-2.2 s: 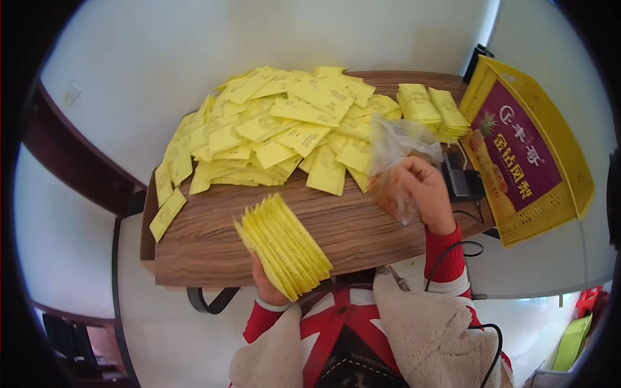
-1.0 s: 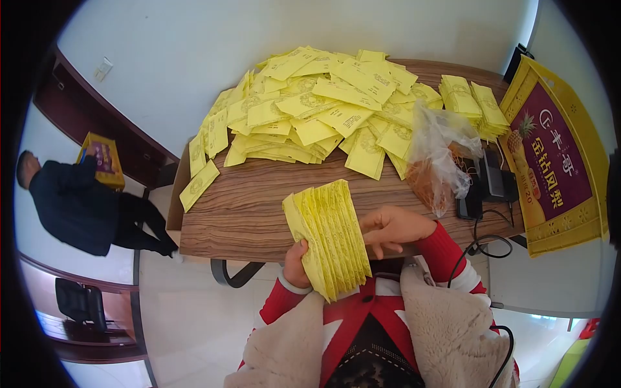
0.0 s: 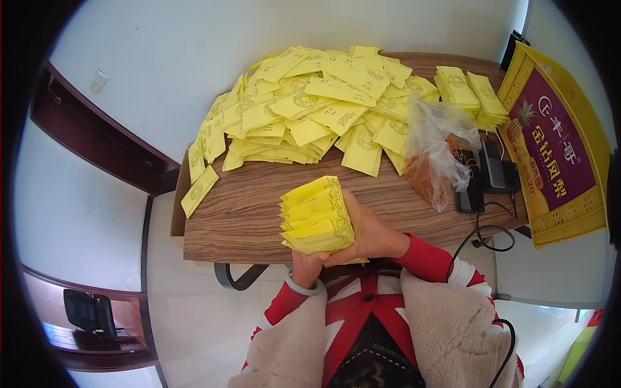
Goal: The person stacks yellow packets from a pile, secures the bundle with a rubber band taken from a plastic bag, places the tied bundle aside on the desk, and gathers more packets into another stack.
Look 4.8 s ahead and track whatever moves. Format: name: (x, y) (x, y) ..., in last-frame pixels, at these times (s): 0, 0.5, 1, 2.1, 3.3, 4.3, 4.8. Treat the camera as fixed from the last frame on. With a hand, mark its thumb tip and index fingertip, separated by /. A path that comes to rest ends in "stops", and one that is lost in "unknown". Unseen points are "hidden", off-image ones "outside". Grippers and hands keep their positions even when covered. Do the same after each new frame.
thick stack of yellow packets: (317, 217) (322, 219) (323, 245) (334, 262) (335, 236) (336, 210) (337, 209)
left hand: (332, 249)/(316, 216) (302, 225)/(295, 194) (362, 246)/(361, 242) (351, 238)/(348, 236) (318, 232)/(291, 214) (314, 208)/(307, 198) (316, 204)/(309, 198)
right hand: (328, 262)/(327, 197) (332, 254)/(329, 199) (334, 266)/(318, 227) (337, 261)/(322, 233) (356, 261)/(327, 217) (338, 229)/(337, 181) (340, 229)/(340, 179)

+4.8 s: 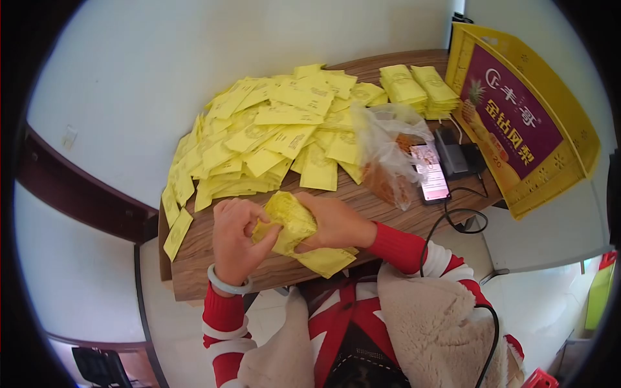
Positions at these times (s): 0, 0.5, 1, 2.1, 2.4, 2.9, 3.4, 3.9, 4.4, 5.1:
thick stack of yellow packets: (296, 231) (300, 234) (306, 223) (309, 208) (301, 217) (282, 228) (290, 233) (301, 218) (305, 221) (307, 219)
rubber band: hidden hidden hidden (312, 212) (300, 222) (291, 237) (298, 226) (294, 229) hidden hidden
left hand: (275, 230)/(265, 226) (272, 233)/(252, 233) (281, 232)/(258, 231) (309, 229)/(287, 197) (308, 238)/(299, 204) (276, 239)/(288, 218) (287, 254)/(294, 222) (297, 244)/(276, 197) (307, 243)/(288, 216) (303, 241)/(290, 215)
right hand: (304, 248)/(296, 202) (308, 248)/(298, 206) (310, 239)/(302, 193) (309, 220)/(311, 187) (304, 222)/(304, 192) (314, 231)/(309, 224) (319, 214)/(318, 210) (336, 190)/(331, 178) (319, 198)/(316, 181) (326, 194)/(321, 178)

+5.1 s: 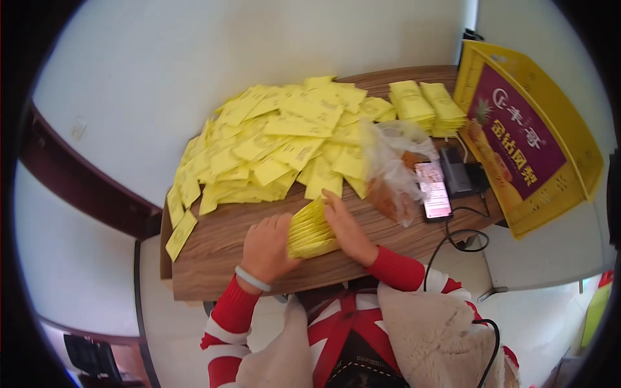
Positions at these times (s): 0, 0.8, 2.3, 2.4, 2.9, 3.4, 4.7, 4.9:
thick stack of yellow packets: (310, 230) (338, 119) (445, 91) stops
yellow printed packet: (270, 171) (270, 171) (270, 171) (270, 171) (270, 171) (270, 171) (308, 243) (312, 240)
left hand: (305, 251)/(294, 226) (347, 118)/(345, 115) (419, 179)/(422, 171) (403, 175)/(406, 167) (369, 178)/(371, 161) (279, 172)/(268, 142) (290, 244)/(283, 220) (302, 256)/(300, 223)
right hand: (331, 207)/(326, 191) (376, 242)/(370, 234) (383, 240)/(379, 231) (383, 241)/(379, 231) (382, 240)/(378, 231) (360, 246)/(357, 235) (327, 200)/(327, 180) (324, 200)/(323, 182)

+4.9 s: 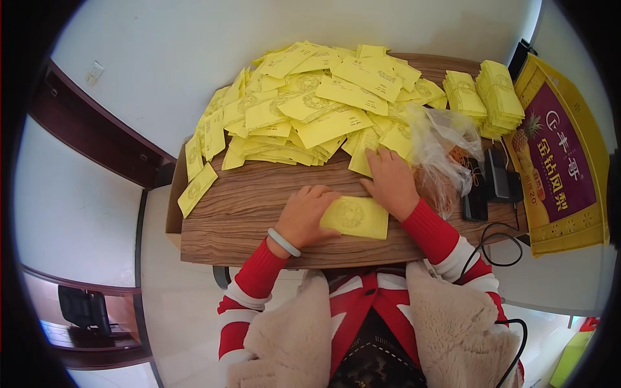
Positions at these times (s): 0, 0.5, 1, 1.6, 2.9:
small bunch of yellow packets: (365, 153) (368, 152) (345, 191) (321, 176) (359, 205)
left hand: (336, 231)/(342, 196) (342, 191)/(340, 165) (332, 179)/(334, 159) (309, 167)/(308, 146) (339, 216)/(360, 183)
right hand: (369, 174)/(372, 155) (377, 169)/(375, 165) (351, 220)/(342, 217) (378, 172)/(372, 151) (390, 164)/(391, 143)

